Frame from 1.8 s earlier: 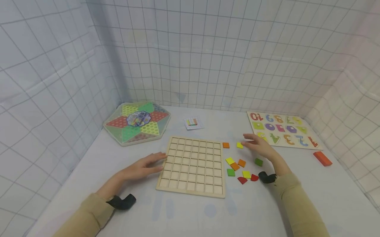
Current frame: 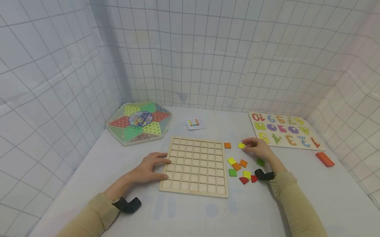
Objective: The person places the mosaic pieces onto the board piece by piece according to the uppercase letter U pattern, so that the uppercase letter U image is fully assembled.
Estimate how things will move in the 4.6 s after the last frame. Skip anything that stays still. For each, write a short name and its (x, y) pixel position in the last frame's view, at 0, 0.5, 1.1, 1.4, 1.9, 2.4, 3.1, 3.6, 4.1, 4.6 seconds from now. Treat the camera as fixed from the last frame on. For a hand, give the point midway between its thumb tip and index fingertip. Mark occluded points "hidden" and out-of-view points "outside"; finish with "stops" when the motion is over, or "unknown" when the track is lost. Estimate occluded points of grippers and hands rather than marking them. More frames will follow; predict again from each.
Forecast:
yellow square tile: (242, 145) (242, 146) (242, 145) (241, 139) (235, 130) (214, 126) (185, 135) (181, 142) (182, 145) (182, 147)
right hand: (236, 146) (236, 146) (236, 146) (237, 140) (230, 131) (209, 126) (181, 135) (177, 141) (176, 145) (176, 147)

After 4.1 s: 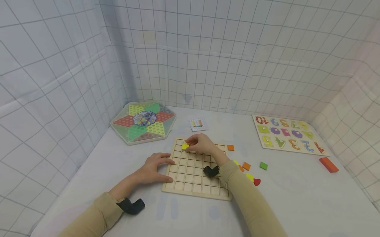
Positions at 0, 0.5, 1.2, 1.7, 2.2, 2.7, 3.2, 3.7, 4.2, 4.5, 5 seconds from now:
right hand: (180, 146) (180, 147) (190, 141) (213, 142) (222, 146) (223, 152) (225, 155) (226, 158) (226, 160) stops

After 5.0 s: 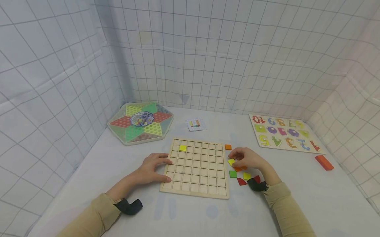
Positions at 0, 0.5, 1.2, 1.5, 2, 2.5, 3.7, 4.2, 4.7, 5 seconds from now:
yellow square tile: (232, 161) (232, 162) (232, 162) (230, 159) (220, 152) (196, 149) (182, 154) stops
right hand: (224, 161) (224, 163) (225, 163) (223, 160) (212, 151) (190, 148) (177, 153) (178, 152) (197, 146) (214, 147)

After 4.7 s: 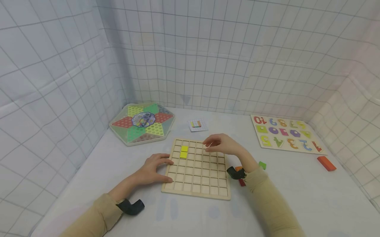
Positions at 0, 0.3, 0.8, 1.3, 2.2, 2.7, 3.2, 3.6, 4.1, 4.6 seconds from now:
yellow square tile: (249, 177) (249, 177) (249, 177) (249, 177) (248, 176) (249, 176) (248, 176) (247, 175) (245, 173) (231, 164)
right hand: (198, 147) (215, 147) (231, 158) (237, 169) (240, 174) (242, 176) (241, 176) (239, 175) (238, 173) (224, 164)

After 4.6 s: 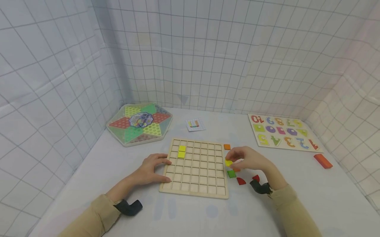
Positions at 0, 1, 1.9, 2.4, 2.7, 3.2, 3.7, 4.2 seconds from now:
yellow square tile: (229, 163) (179, 159) stops
right hand: (221, 163) (172, 160) (172, 162) (173, 161) (173, 161) (180, 157) (205, 155) (221, 160)

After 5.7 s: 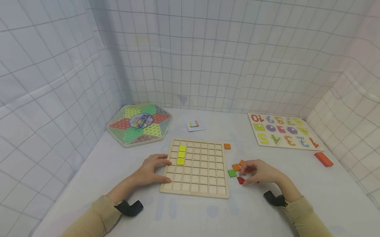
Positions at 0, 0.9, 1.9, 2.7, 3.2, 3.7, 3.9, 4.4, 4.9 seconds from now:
red quarter-circle tile: (241, 180) (241, 180) (241, 177) (237, 174) (203, 164) (181, 167) stops
right hand: (237, 179) (235, 180) (234, 179) (231, 176) (196, 163) (177, 164) (174, 165) (174, 167) (185, 158)

